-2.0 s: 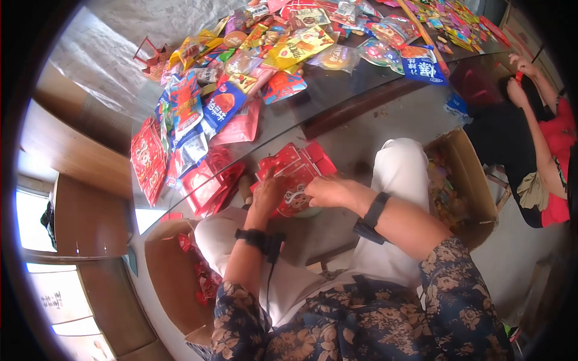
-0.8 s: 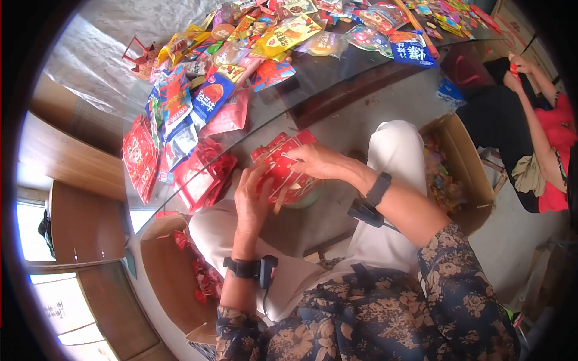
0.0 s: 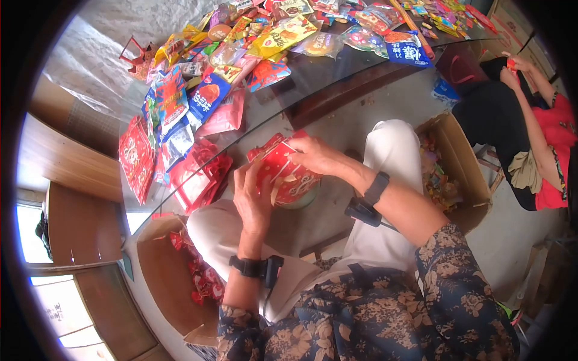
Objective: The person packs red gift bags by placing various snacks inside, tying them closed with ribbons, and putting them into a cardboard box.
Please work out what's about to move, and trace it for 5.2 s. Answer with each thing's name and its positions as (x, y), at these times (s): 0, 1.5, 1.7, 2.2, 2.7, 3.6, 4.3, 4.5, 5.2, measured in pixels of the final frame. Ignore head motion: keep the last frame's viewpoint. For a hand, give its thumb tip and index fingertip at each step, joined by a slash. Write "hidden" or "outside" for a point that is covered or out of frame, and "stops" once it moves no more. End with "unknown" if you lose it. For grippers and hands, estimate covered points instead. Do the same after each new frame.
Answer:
red gift bag with gold ribbon: (285, 173) (287, 173) (287, 177) (295, 183) (288, 179) (279, 174) (277, 175) (279, 174) (281, 167)
left hand: (267, 177)/(263, 163) (280, 180)/(272, 180) (277, 175)/(270, 178) (284, 174)/(286, 175) (273, 171)/(277, 165) (260, 166)/(271, 163) (256, 164)/(271, 160) (263, 164)/(272, 163) (261, 166)/(270, 182)
right hand: (289, 156)/(293, 154) (290, 137)/(290, 135) (289, 156)/(293, 155) (294, 166)/(295, 167) (298, 163)/(300, 167) (296, 160)/(297, 171) (294, 164)/(293, 175) (293, 168)/(292, 178) (297, 174)/(297, 183)

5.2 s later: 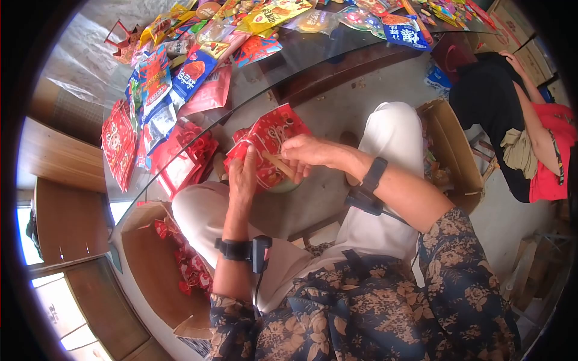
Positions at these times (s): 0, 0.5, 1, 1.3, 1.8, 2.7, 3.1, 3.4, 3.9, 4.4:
red gift bag with gold ribbon: (269, 147) (268, 157) (269, 152) (282, 164) (283, 158) (290, 162) (297, 163) (298, 181) stops
left hand: (248, 145)/(257, 163) (254, 149)/(255, 161) (286, 166)/(274, 156) (284, 175)/(282, 172) (282, 178)/(280, 177) (276, 188)/(276, 176) (287, 187)/(282, 181) (281, 184)/(278, 177) (281, 185)/(283, 173) (281, 184)/(282, 173)
right hand: (285, 154)/(286, 163) (294, 153)/(297, 162) (299, 146)/(299, 156) (287, 134)/(285, 131) (303, 134)/(296, 131) (298, 131)/(302, 127) (302, 138)/(307, 135) (285, 133)/(285, 126) (259, 112)/(253, 108) (282, 32)/(283, 24)

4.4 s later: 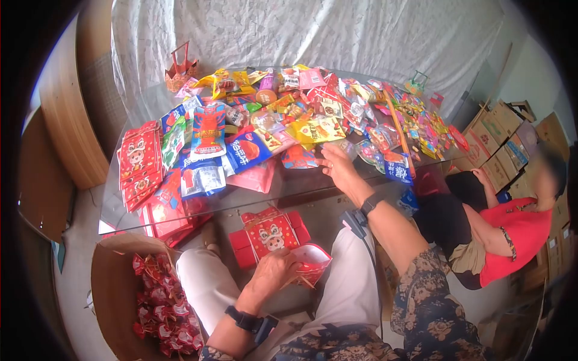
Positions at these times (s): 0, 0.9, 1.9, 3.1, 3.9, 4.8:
red gift bag with gold ribbon: (308, 265) (319, 254) (303, 274) (296, 236) (308, 245) (306, 249)
large yellow snack packet: (317, 130) (333, 184) (302, 239) (329, 220) (316, 241) hidden
left hand: (297, 265)/(300, 258) (315, 255)/(305, 252) (290, 239)/(295, 244) (304, 249)/(297, 241) (300, 260)/(305, 253) (303, 260)/(308, 254)
right hand: (325, 153)/(324, 145) (367, 199)/(352, 185) (327, 240)/(322, 228) (349, 223)/(345, 222) (330, 238)/(327, 236) (311, 242)/(310, 235)

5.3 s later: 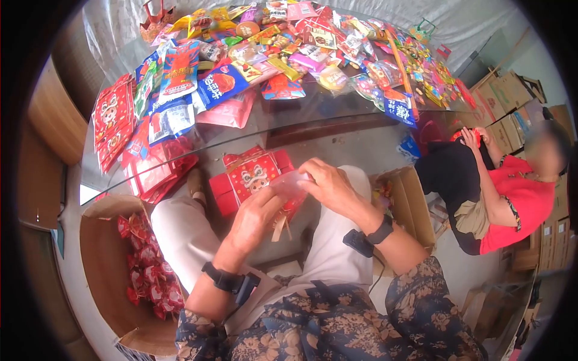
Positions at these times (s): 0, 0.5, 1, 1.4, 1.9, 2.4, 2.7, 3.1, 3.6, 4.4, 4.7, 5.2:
red gift bag with gold ribbon: (289, 196) (280, 186) (274, 177) (274, 177) (273, 172) (273, 170) (274, 168) (274, 169) (273, 173) (268, 176) (270, 182) (273, 185)
gold snack bar: (284, 69) (284, 69) (284, 69) (284, 69) (281, 63) (290, 55) (285, 55) (293, 45) (293, 97) hidden hidden hidden
small pink snack packet: (306, 62) (306, 62) (306, 62) (306, 62) hidden hidden hidden hidden (285, 137) hidden hidden hidden
left hand: (279, 209)/(286, 199) (271, 206)/(276, 197) (265, 202)/(269, 192) (265, 206)/(270, 191) (263, 201)/(266, 188) (261, 199)/(265, 186) (262, 196)/(265, 184) (261, 197)/(265, 184) (262, 195)/(264, 188) (260, 199)/(262, 191) (258, 211)/(262, 201) (258, 213)/(262, 203)
right hand: (303, 183)/(304, 173) (297, 171)/(302, 169) (300, 147)/(302, 150) (314, 91)/(315, 85) (285, 73)/(291, 55) (297, 66)/(294, 58) (293, 64)/(291, 58) (291, 58)/(295, 46) (276, 117)/(274, 100) (278, 152)/(276, 143) (285, 160)/(286, 157) (298, 147)/(298, 144)

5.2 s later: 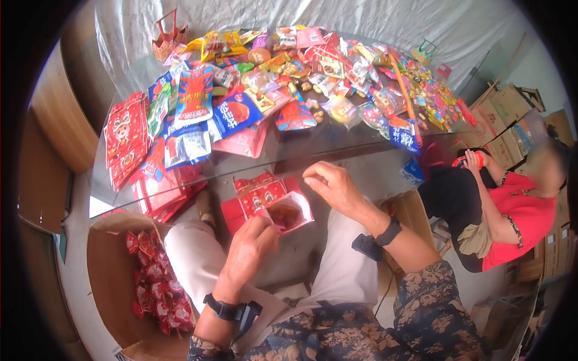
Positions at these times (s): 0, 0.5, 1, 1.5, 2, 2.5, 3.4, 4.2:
handful of peanuts: (315, 109) (317, 113) (312, 110) (314, 110) (315, 112) (291, 213) hidden hidden
left hand: (273, 239)/(277, 231) (275, 230)/(277, 224) (274, 229)/(275, 222) (275, 229)/(277, 222) (276, 230)/(276, 225) (274, 239)/(278, 230) (276, 233)/(279, 227) (279, 207)/(280, 200)
right hand: (310, 179)/(310, 176) (322, 123)/(315, 104) (311, 114)/(305, 105) (309, 114)/(310, 109) (309, 120)/(302, 110) (300, 216)/(291, 209) (322, 201)/(324, 203) (295, 215)/(278, 224)

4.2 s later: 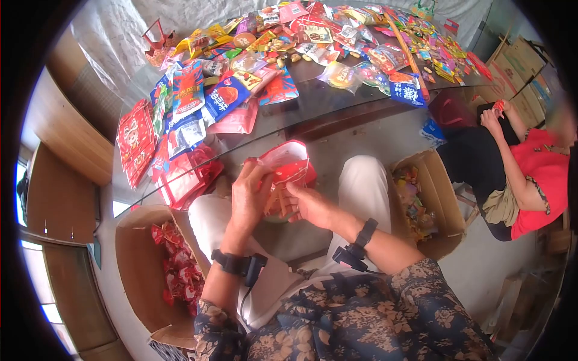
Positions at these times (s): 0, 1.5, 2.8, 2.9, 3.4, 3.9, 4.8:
red gift bag with gold ribbon: (284, 173) (287, 170) (278, 177) (275, 177) (272, 178) (271, 182) (274, 184)
left hand: (271, 176)/(271, 170) (280, 179)/(291, 182) (278, 180)/(286, 184) (277, 179)/(286, 183) (274, 179)/(283, 178) (275, 182)/(283, 186) (277, 182)/(287, 186)
right hand: (289, 183)/(276, 194) (286, 192)/(280, 201) (290, 189)/(286, 195) (284, 191)/(279, 200) (285, 207)/(283, 211) (291, 189)/(287, 181) (281, 196)/(278, 201)

